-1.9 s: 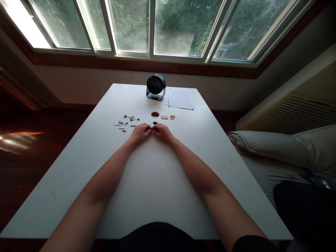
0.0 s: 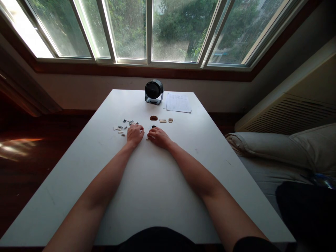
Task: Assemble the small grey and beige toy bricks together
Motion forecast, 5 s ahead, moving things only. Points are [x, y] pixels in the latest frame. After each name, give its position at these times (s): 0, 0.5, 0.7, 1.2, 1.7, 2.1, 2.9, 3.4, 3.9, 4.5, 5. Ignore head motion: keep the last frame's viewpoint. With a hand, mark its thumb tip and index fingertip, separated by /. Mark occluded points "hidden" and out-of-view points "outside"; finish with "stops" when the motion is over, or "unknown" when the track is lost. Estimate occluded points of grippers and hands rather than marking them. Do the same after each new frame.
left hand: [143, 130]/[144, 131] [144, 131]/[144, 132] [145, 131]/[145, 132] [148, 130]/[149, 131] [149, 131]/[151, 133] stops

